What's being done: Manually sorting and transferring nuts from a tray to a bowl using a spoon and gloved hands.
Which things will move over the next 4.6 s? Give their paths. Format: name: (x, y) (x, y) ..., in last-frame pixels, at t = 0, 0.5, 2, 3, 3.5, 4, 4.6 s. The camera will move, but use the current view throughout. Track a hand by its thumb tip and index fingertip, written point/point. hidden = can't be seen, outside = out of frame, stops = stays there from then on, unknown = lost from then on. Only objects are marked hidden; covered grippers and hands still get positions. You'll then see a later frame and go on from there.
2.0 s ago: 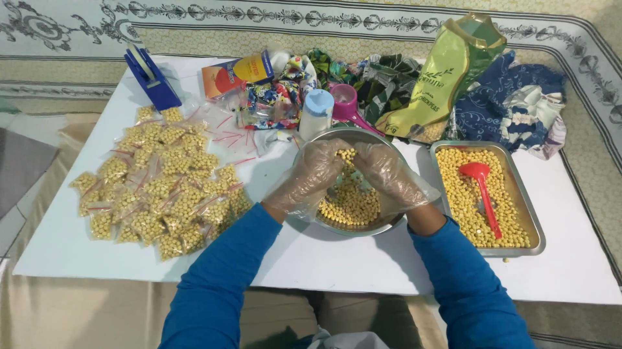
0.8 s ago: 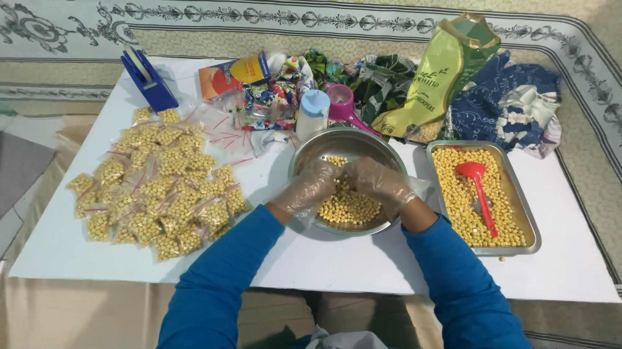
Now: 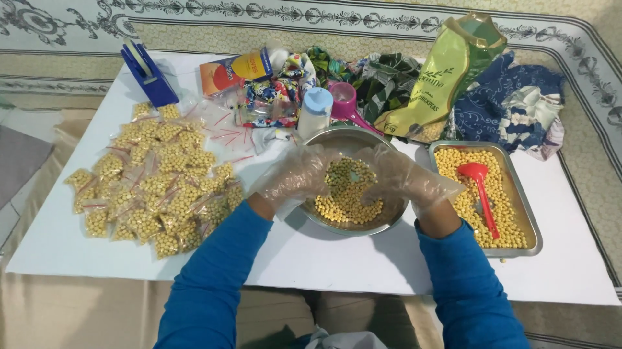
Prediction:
left hand: (322, 191)/(337, 161) (336, 178)/(357, 178) (332, 192)/(348, 184) (344, 190)/(350, 158) (337, 177)/(351, 182) (347, 168)/(353, 150) (348, 211)/(340, 174)
right hand: (366, 204)/(355, 161) (356, 199)/(331, 182) (359, 195)/(350, 191) (360, 175)/(357, 161) (346, 200)/(327, 186) (348, 169)/(348, 154) (348, 221)/(339, 167)

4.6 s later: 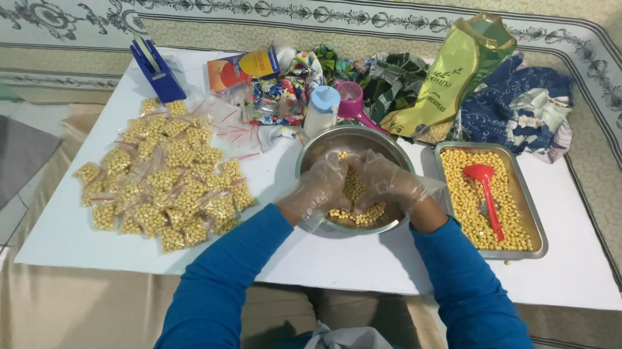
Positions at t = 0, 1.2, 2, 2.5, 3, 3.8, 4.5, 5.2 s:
left hand: (352, 209)/(345, 172) (320, 217)/(337, 185) (349, 165)/(351, 155) (347, 198)/(339, 166) (346, 173)/(349, 167) (352, 197)/(350, 181) (349, 168)/(362, 149) (363, 179)/(361, 182)
right hand: (353, 219)/(344, 164) (373, 214)/(364, 181) (361, 166)/(349, 151) (348, 212)/(345, 162) (357, 174)/(352, 168) (358, 195)/(349, 185) (343, 167)/(353, 153) (347, 207)/(336, 176)

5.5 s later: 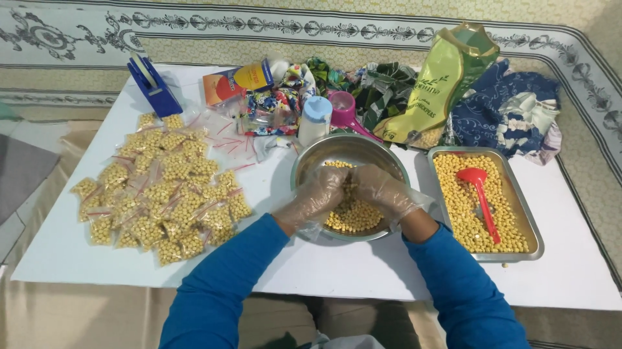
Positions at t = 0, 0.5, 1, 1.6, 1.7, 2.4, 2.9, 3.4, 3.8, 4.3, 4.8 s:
left hand: (339, 188)/(353, 186) (339, 168)/(351, 158) (339, 208)/(342, 197) (346, 170)/(348, 157) (350, 178)/(345, 162) (349, 198)/(343, 188) (339, 167)/(339, 163) (345, 232)/(336, 191) (339, 199)/(344, 196) (347, 186)/(346, 159) (349, 222)/(343, 188)
right hand: (358, 194)/(351, 189) (356, 182)/(353, 166) (351, 208)/(336, 186) (349, 172)/(344, 158) (353, 182)/(347, 163) (359, 197)/(337, 178) (357, 164)/(351, 155) (354, 232)/(340, 172) (366, 200)/(336, 180) (356, 172)/(346, 162) (344, 223)/(335, 184)

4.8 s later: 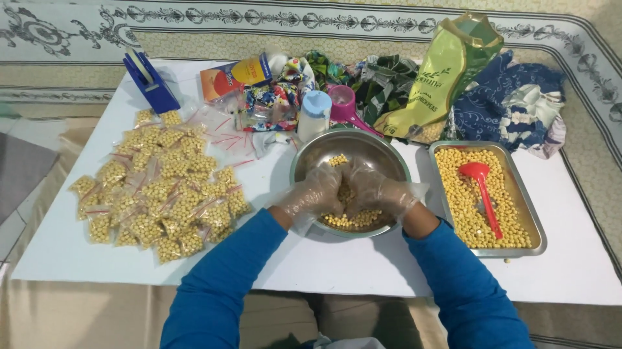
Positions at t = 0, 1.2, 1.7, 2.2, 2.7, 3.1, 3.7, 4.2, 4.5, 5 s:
small clear zip bag: hidden hidden hidden (253, 129) (255, 126) (251, 128) (240, 129) (303, 145) (340, 164) (357, 172)
left hand: (349, 219)/(344, 185) (338, 170)/(340, 150) (271, 148)/(267, 132) (256, 153)/(246, 127) (245, 142)/(246, 142) (250, 135)/(248, 146) (240, 125)/(238, 128) (293, 144)/(283, 125) (345, 168)/(335, 134) (358, 171)/(349, 141)
right hand: (344, 220)/(335, 181) (360, 173)/(348, 165) (319, 164)/(323, 158) (265, 141)/(267, 138) (255, 147)/(268, 137) (258, 143)/(267, 139) (246, 127)/(244, 125) (322, 147)/(315, 144) (357, 161)/(352, 158) (363, 171)/(358, 168)

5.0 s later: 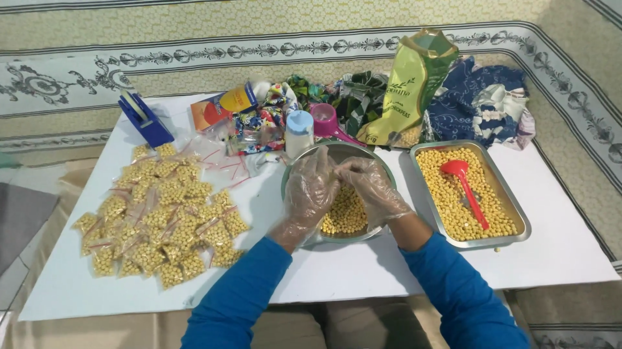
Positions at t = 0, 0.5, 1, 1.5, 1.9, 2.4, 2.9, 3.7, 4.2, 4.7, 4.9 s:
small clear zip bag: (334, 176) (337, 175) (339, 175) (336, 179) (336, 179) (327, 169) (311, 168) (315, 176) (311, 174) stops
loose yellow chickpeas: (345, 211) (345, 211) (345, 211) (345, 211) (345, 211) (345, 211) (335, 208) (329, 208) (330, 208) (333, 213) (336, 214)
left hand: (335, 175)/(323, 148) (338, 182)/(330, 153) (335, 182)/(332, 160) (338, 191)/(338, 160) (337, 186)/(339, 164) (330, 172)/(319, 149) (329, 168)/(310, 142) (332, 183)/(324, 162) (326, 170)/(317, 146) (325, 170)/(311, 144) (324, 172)/(315, 152)
right hand: (340, 175)/(335, 173) (333, 168)/(334, 176) (342, 173)/(339, 174) (340, 176)/(337, 179) (338, 173)/(339, 178) (344, 157)/(340, 158) (333, 201)/(329, 191) (323, 170)/(316, 164) (327, 160)/(315, 153) (343, 205)/(332, 200) (341, 194)/(339, 193)

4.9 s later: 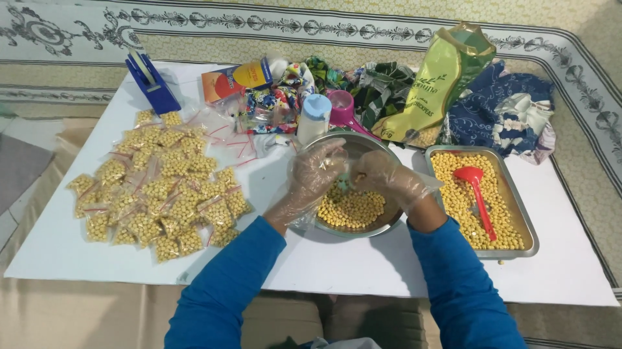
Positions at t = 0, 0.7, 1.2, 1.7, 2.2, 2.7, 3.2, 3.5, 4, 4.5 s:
left hand: (348, 163)/(341, 141) (355, 171)/(347, 155) (351, 170)/(342, 158) (350, 165)/(347, 139) (350, 159)/(348, 140) (344, 157)/(331, 133) (351, 169)/(347, 146) (352, 174)/(347, 155) (350, 174)/(345, 151) (351, 168)/(348, 148)
right hand: (359, 187)/(356, 185) (350, 159)/(344, 151) (354, 155)/(334, 147) (347, 156)/(346, 146) (354, 143)/(348, 140) (345, 212)/(329, 203) (355, 161)/(348, 154) (343, 162)/(341, 150) (355, 154)/(343, 144) (343, 159)/(342, 146)

